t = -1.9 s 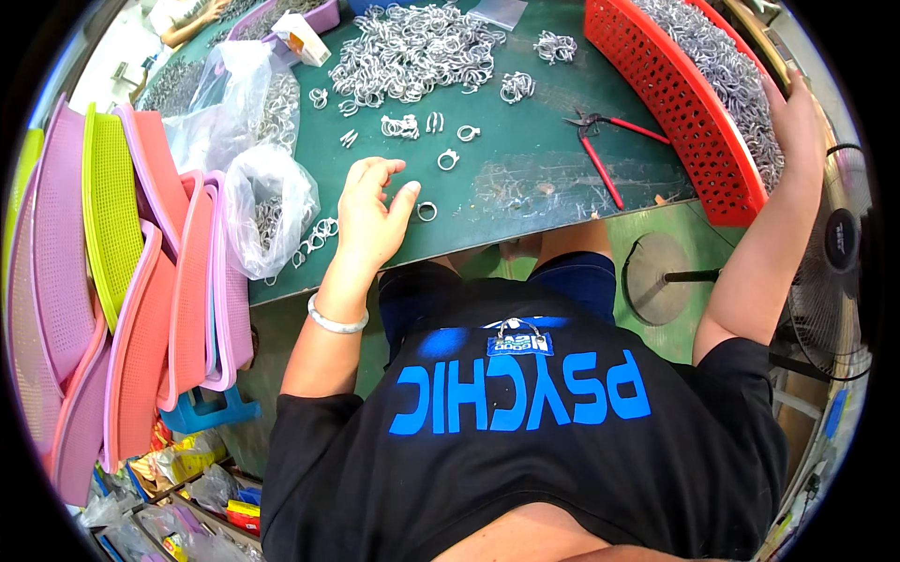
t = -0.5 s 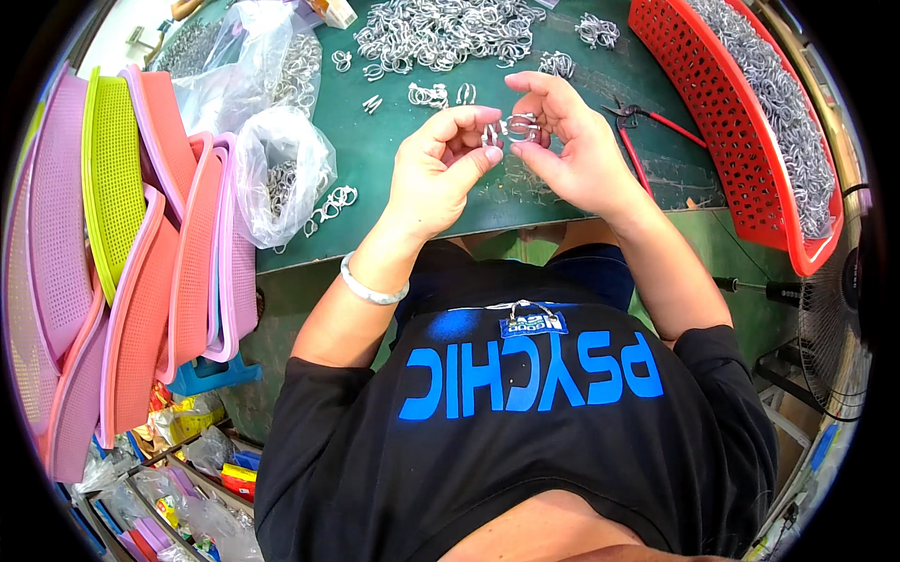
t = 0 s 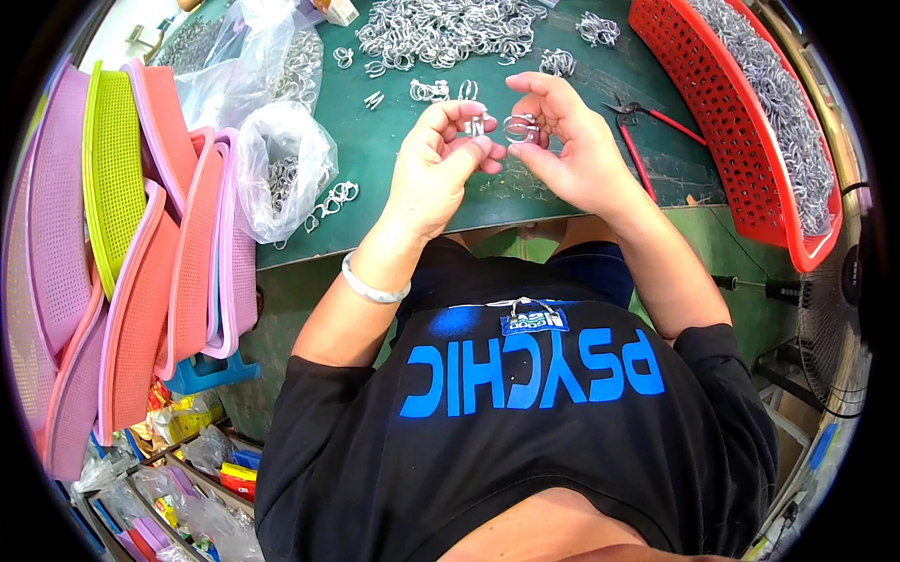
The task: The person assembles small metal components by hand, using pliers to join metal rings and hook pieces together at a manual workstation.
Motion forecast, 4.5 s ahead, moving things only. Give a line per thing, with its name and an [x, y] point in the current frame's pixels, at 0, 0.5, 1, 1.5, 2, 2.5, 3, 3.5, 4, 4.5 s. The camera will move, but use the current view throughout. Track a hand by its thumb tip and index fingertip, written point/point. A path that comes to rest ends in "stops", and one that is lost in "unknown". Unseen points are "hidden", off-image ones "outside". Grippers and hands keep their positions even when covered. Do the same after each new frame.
silver open ring piece: [477, 128] [475, 142] [476, 142] [499, 156] hidden hidden hidden hidden hidden hidden
silver open ring piece: [520, 128] [510, 135] [509, 136] [514, 154] [609, 79] hidden hidden hidden hidden hidden
small silver linked rings: [374, 100] [374, 100] [374, 100] [374, 100] [374, 100] [393, 111] [413, 123] [484, 131] [496, 138] [509, 137]
small silver linked rings: [467, 90] [467, 90] [467, 90] [467, 90] [467, 90] [467, 90] [477, 89] [516, 104] [534, 116] [530, 123]
left hand: [491, 142]/[488, 112] [497, 138]/[504, 131] [492, 138]/[503, 134] [490, 127]/[528, 129] [530, 104]/[563, 108] [376, 107]/[380, 89] [416, 119]/[423, 112] [465, 109]/[491, 120] [477, 114]/[515, 125] [483, 116]/[501, 127]
right hand: [518, 145]/[513, 86] [510, 157]/[500, 100] [506, 157]/[503, 102] [513, 166]/[501, 138] [616, 83]/[611, 61] unknown

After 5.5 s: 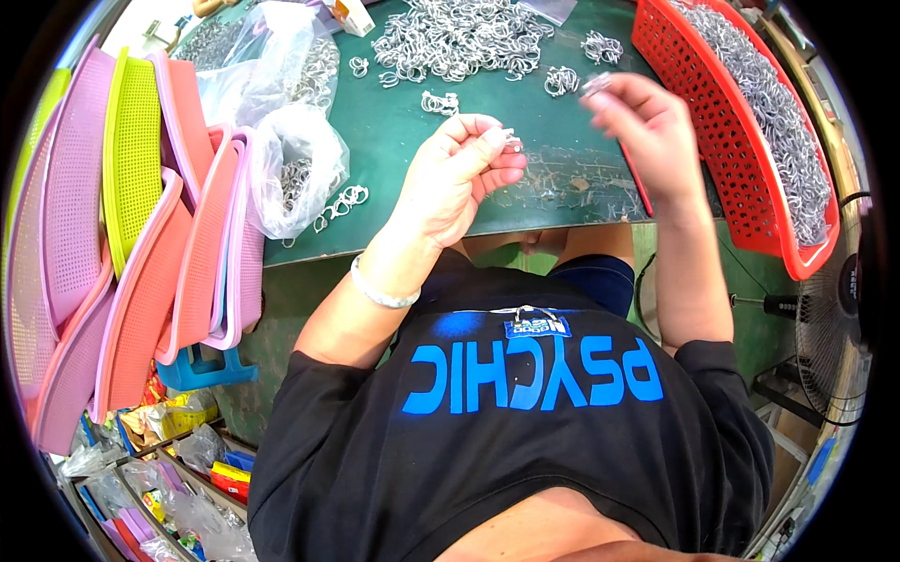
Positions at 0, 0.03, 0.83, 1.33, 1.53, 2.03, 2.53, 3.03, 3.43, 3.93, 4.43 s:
small silver linked rings: [596, 86] [612, 72] hidden hidden hidden hidden hidden hidden hidden hidden hidden
small bunch of silver hooks: hidden hidden [386, 75] [386, 75] [386, 75] [387, 86] [414, 94] [494, 118] [501, 125] [504, 135] [505, 139]
large clump of silver rings: hidden hidden hidden [460, 55] [463, 56] [465, 86] [495, 92] [501, 98] stops
left hand: [493, 129]/[497, 127] [491, 129]/[494, 127] outside outside [370, 54]/[374, 40] [373, 111]/[376, 95] [430, 119]/[423, 101] [506, 145]/[487, 100] [503, 152]/[489, 114] [499, 161]/[494, 134] [496, 162]/[479, 115]
right hand: [597, 99]/[590, 89] [611, 87]/[604, 79] [707, 50]/[709, 39] [561, 83]/[560, 65] [482, 66]/[472, 43] [485, 90]/[467, 83] [514, 98]/[510, 72] [514, 132]/[505, 120] [518, 141]/[511, 122] [523, 151]/[517, 132] [522, 157]/[520, 139]

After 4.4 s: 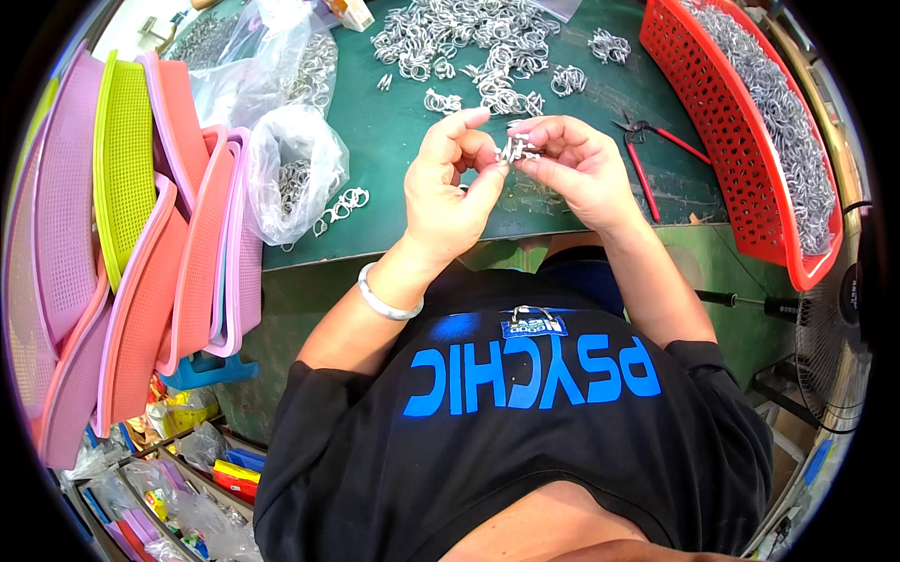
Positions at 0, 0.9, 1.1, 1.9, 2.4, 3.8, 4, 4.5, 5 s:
small bunch of silver hooks: [516, 149] [747, 64] hidden hidden hidden hidden hidden hidden hidden
small silver linked rings: [384, 81] [384, 81] [388, 77] [483, 115] [497, 124] hidden hidden hidden hidden
tangled cluster of silver rings: hidden hidden hidden hidden hidden hidden [471, 71] [459, 53] [511, 99]
left hand: [502, 168]/[487, 118] [395, 94]/[385, 79] [392, 87]/[382, 71] [452, 105]/[474, 98] [472, 110]/[485, 121] [440, 89]/[438, 67] [462, 74]/[470, 58] [455, 45]/[460, 52] [492, 94]/[506, 98]
right hand: [530, 162]/[528, 144] [759, 64]/[756, 51] unknown

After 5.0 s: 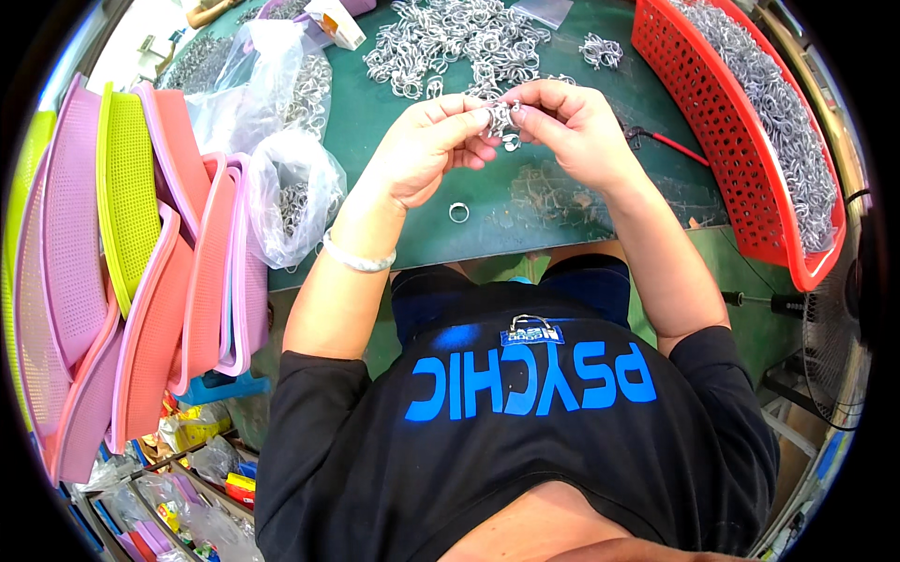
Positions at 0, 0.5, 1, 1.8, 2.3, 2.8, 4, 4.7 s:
tangled cluster of silver rings: [501, 115] [505, 134] [506, 153] [512, 174] [516, 173] [523, 167] [521, 170] [518, 175]
left hand: [481, 111]/[496, 115] [486, 138]/[485, 132] [488, 159]/[487, 153] [497, 175]/[496, 172] [504, 173]/[501, 169] [504, 167]/[504, 164] stops
right hand: [516, 112]/[502, 102] [525, 126]/[517, 116] [530, 150]/[530, 146] [536, 171]/[536, 165] [540, 171]/[539, 163] [541, 163]/[536, 156] [539, 167]/[542, 164] [537, 171]/[538, 173]

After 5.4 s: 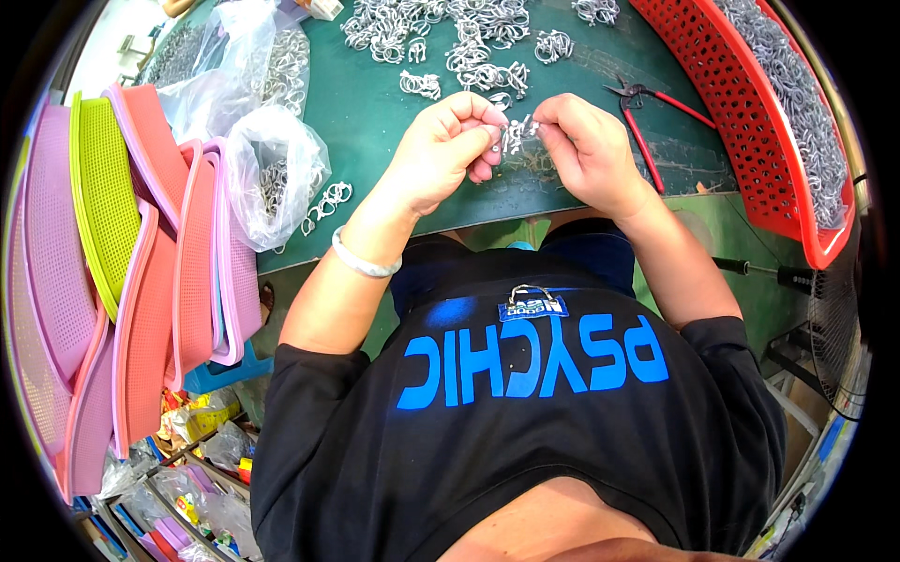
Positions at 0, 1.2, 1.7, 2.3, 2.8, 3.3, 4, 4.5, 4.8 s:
tangled cluster of silver rings: [516, 133] [515, 127] [522, 125] [519, 126] [506, 105] [512, 110] [495, 106] [493, 105] [499, 109]
left hand: [497, 127]/[505, 124] [504, 144]/[493, 128] [500, 143]/[503, 125] [497, 132]/[502, 127] [495, 130]/[487, 113] [501, 133]/[494, 126] [479, 109]/[487, 112] [465, 99]/[476, 105] [478, 108]/[487, 108]
right hand: [543, 130]/[543, 118] [538, 129]/[541, 125] [545, 118]/[542, 125] [537, 119]/[547, 119] [533, 104]/[530, 114] [536, 100]/[531, 116] [512, 124]/[517, 124] [519, 103]/[515, 105] [520, 102]/[513, 106]

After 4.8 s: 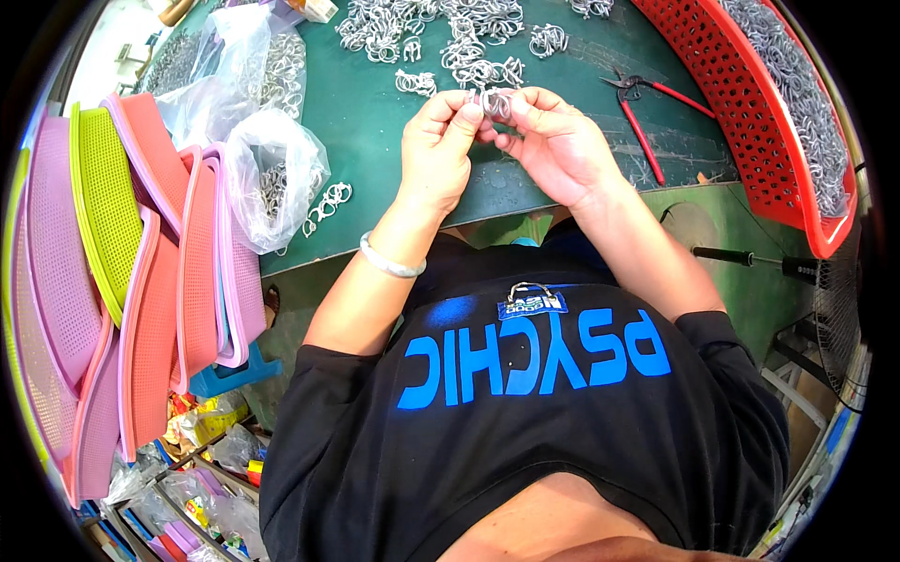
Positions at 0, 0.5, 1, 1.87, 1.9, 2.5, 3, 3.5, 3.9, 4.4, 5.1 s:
tangled cluster of silver rings: [495, 105] [487, 109] [485, 106] [507, 127] [506, 129] [509, 133] [502, 130] [503, 128] [499, 132] [507, 143] [503, 149]
left hand: [474, 105]/[483, 105] [463, 107]/[472, 104] [462, 104]/[470, 106] [497, 142]/[492, 137] [494, 141]/[490, 136] [508, 162]/[492, 132] [503, 162]/[489, 128] [502, 157]/[491, 134] [498, 159]/[487, 125] [501, 165]/[497, 137] [495, 175]/[490, 146]
right hand: [516, 98]/[508, 102] [513, 100]/[503, 102] [515, 102]/[508, 109] [519, 140]/[523, 134] [520, 140]/[521, 137] [521, 147]/[527, 140] [519, 147]/[520, 136] [519, 144]/[518, 137] [521, 143]/[518, 132] [521, 136]/[498, 124] [517, 139]/[496, 133]

